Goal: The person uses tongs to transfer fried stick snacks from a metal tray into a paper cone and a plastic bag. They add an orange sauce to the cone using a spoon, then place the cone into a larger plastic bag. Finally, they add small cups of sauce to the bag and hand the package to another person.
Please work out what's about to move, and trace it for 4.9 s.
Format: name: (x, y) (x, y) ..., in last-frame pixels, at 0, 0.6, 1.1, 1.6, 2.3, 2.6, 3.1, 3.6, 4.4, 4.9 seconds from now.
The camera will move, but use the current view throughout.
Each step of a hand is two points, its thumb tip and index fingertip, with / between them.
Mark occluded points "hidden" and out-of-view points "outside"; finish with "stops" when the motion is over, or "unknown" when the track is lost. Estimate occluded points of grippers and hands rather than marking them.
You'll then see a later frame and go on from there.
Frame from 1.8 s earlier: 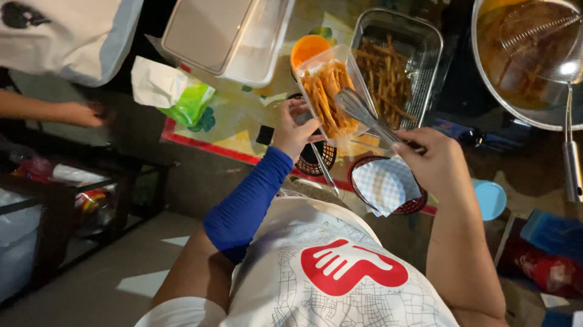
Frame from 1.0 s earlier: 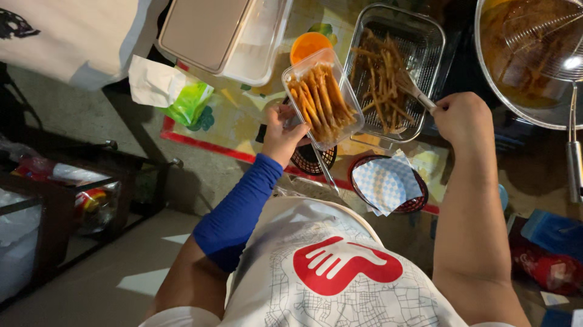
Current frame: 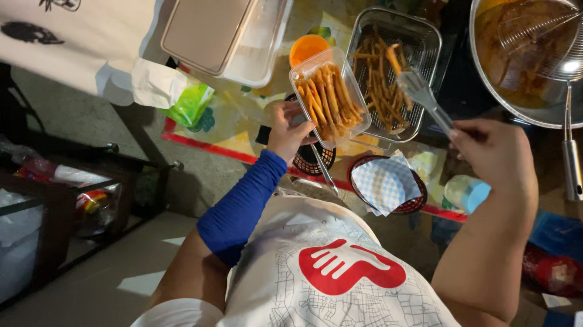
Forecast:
metal tongs: (434, 109) (441, 86) (425, 74) (374, 125) (423, 82) (416, 77) (327, 156) (294, 168) (386, 143) (292, 169)
clear plastic tub of fries: (330, 98) (332, 99) (314, 104) (327, 92) (248, 133) (233, 152) (241, 156) (238, 161) (230, 172) (230, 158)
left hand: (313, 123)/(297, 107) (306, 127)/(291, 111) (297, 127)/(280, 113) (312, 119)/(296, 102) (236, 155)/(227, 139) (225, 161)/(218, 147) (242, 162)/(239, 157) (246, 168)/(240, 160) (228, 178)/(225, 170) (232, 175)/(230, 166)
right hand: (455, 135)/(456, 126) (448, 105)/(458, 99) (438, 89)/(442, 82) (394, 150)/(396, 138) (430, 98)/(437, 99) (433, 88)/(440, 91) (344, 179)/(347, 167) (307, 185)/(310, 174) (400, 164)/(407, 158) (308, 185)/(311, 176)

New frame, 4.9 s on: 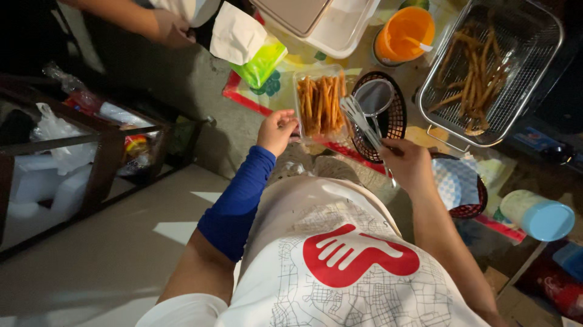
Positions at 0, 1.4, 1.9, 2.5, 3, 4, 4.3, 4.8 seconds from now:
metal tongs: (367, 130) (492, 110) (489, 122) (374, 133) (359, 132) (503, 63) (511, 83) (372, 126)
left hand: (295, 123)/(294, 113) (284, 117)/(283, 107) (290, 114)/(289, 106) (300, 117)/(300, 104) (306, 117)/(305, 105) (289, 109)/(287, 104) (288, 110)/(288, 106) (301, 117)/(300, 108)
right hand: (382, 150)/(385, 142) (505, 132)/(511, 128) (500, 142)/(502, 140) (395, 155)/(398, 144) (377, 152)/(381, 141) (511, 80)/(518, 73) (519, 109)/(522, 105) (385, 146)/(386, 138)

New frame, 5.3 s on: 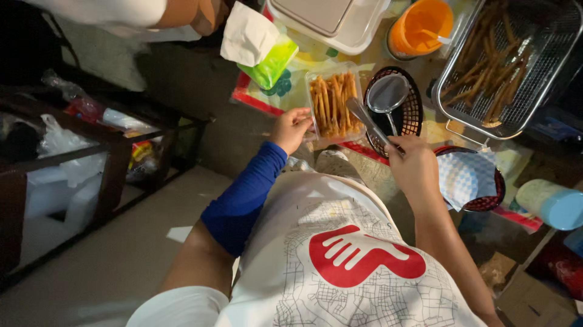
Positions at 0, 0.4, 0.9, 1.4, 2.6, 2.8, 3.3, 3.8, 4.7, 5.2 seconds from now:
metal tongs: (372, 126) (412, 122) (538, 74) (533, 76) (429, 118) (526, 120) (544, 117) (377, 130) (348, 138) (400, 130)
left hand: (309, 121)/(308, 111) (305, 118)/(304, 107) (292, 115)/(290, 104) (287, 117)/(285, 107) (303, 121)/(302, 110) (300, 118)/(299, 108) (303, 117)/(302, 106) (305, 118)/(305, 108) (306, 117)/(306, 107) (306, 122)/(306, 118)
right hand: (391, 147)/(395, 138) (422, 144)/(427, 134) (538, 95)/(548, 89) (532, 97)/(544, 88) (436, 139)/(444, 129) (517, 143)/(529, 135) (539, 140)/(548, 137) (393, 155)/(396, 146) (360, 161)/(362, 152) (409, 156)/(417, 146)

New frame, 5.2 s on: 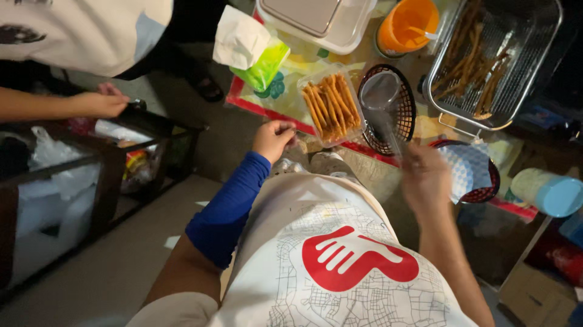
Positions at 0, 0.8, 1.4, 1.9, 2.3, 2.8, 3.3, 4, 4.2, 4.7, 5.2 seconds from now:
metal tongs: (392, 136) (474, 56) (462, 45) (489, 59) stops
left hand: (294, 130)/(294, 126) (249, 160)/(237, 151) (242, 167)/(243, 172) (278, 177)/(257, 146) (150, 209)/(151, 185) outside outside outside (59, 290)/(63, 292) outside outside
right hand: (402, 159)/(410, 148) (457, 87)/(477, 74) (462, 66)/(463, 62) (283, 186)/(264, 152) (266, 198)/(242, 185) (172, 197)/(177, 181) outside outside outside outside outside

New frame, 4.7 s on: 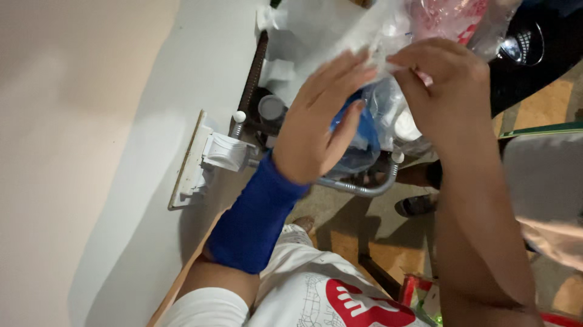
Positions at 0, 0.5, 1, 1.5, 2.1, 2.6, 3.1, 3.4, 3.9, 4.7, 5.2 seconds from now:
white printed paper fries pouch: hidden hidden hidden hidden hidden (385, 136) outside outside outside outside outside
clear plastic bag of paper pouches: (387, 77) (377, 138) (377, 129) (368, 108) (374, 102) (374, 107) (515, 149) hidden hidden hidden hidden
left hand: (361, 110)/(367, 75) (356, 182)/(359, 174) (347, 153)/(342, 150) (331, 161)/(349, 121) (332, 155)/(346, 120) (322, 150)/(336, 114) outside/(550, 326) outside outside outside outside
right hand: (401, 72)/(397, 63) (392, 176)/(393, 165) (400, 180)/(404, 172) (363, 147)/(362, 133) (364, 139)/(359, 128) (431, 153)/(421, 143) outside outside outside outside outside

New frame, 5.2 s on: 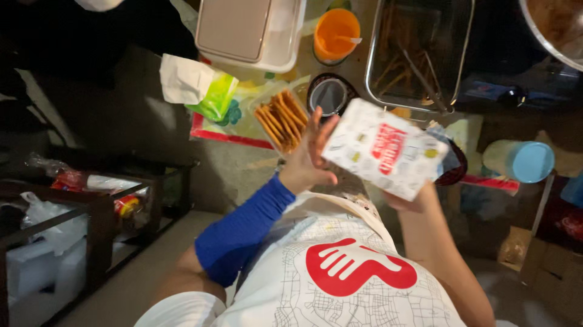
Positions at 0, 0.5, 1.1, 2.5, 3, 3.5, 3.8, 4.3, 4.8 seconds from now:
metal tongs: (425, 78) (397, 74) (433, 100) (397, 96) (424, 91) (443, 77) (430, 76) (414, 87) (454, 51)
white printed paper fries pouch: (384, 149) (303, 126) (284, 113) (305, 105) (331, 91) (355, 75) (367, 62) (367, 65) (381, 102)
bunch of fried sticks: hidden (385, 64) (385, 64) (394, 62) (440, 61) (481, 35) (471, 36) (381, 79) (391, 126)
left hand: (337, 178)/(318, 102) (259, 121)/(284, 88) (235, 104)/(270, 82) (254, 85)/(287, 76) (284, 73)/(315, 62) (311, 65)/(343, 55) (325, 61)/(358, 49) (328, 57)/(365, 48) (345, 71)/(394, 84)
right hand: (394, 153)/(386, 143) (382, 119)/(396, 102) (448, 124)/(454, 119) (410, 110)/(404, 107) (439, 125)/(435, 117) (450, 108)/(447, 97) (432, 113)/(439, 99) (415, 121)/(436, 102) (417, 94)/(434, 92)

